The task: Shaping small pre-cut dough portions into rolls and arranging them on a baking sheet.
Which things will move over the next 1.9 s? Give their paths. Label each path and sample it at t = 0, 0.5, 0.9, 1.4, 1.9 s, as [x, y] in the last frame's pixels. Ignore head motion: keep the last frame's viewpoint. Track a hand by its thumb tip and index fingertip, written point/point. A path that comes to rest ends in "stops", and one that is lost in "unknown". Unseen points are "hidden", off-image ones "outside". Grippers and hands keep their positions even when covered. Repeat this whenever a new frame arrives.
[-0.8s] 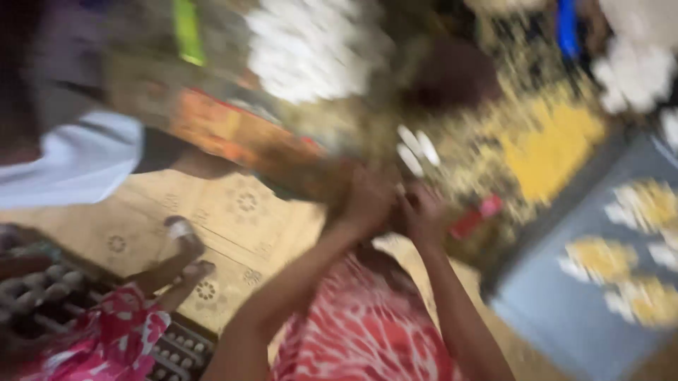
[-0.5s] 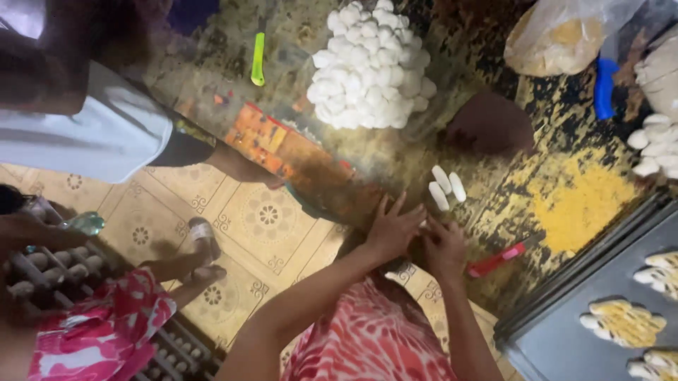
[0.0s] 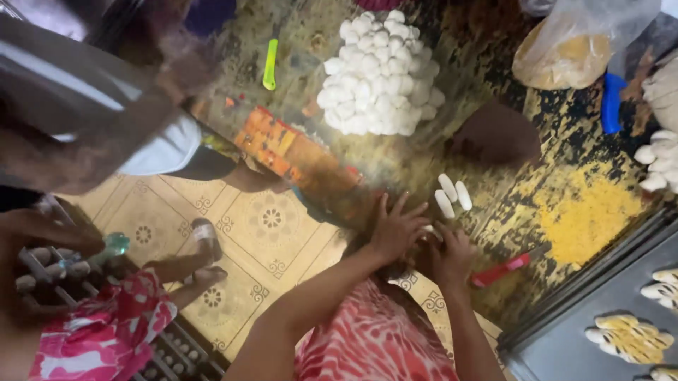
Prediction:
small white dough roll: [429, 230] [427, 237] [440, 222] [457, 201] [468, 198]
left hand: [432, 228]/[426, 223] [429, 238]/[431, 228] [424, 237]/[427, 228] [443, 207]/[455, 195] [430, 119]/[430, 107]
right hand: [429, 240]/[436, 229] [430, 243]/[434, 236] [425, 241]/[428, 232] [463, 204]/[471, 200] [513, 174]/[514, 174]

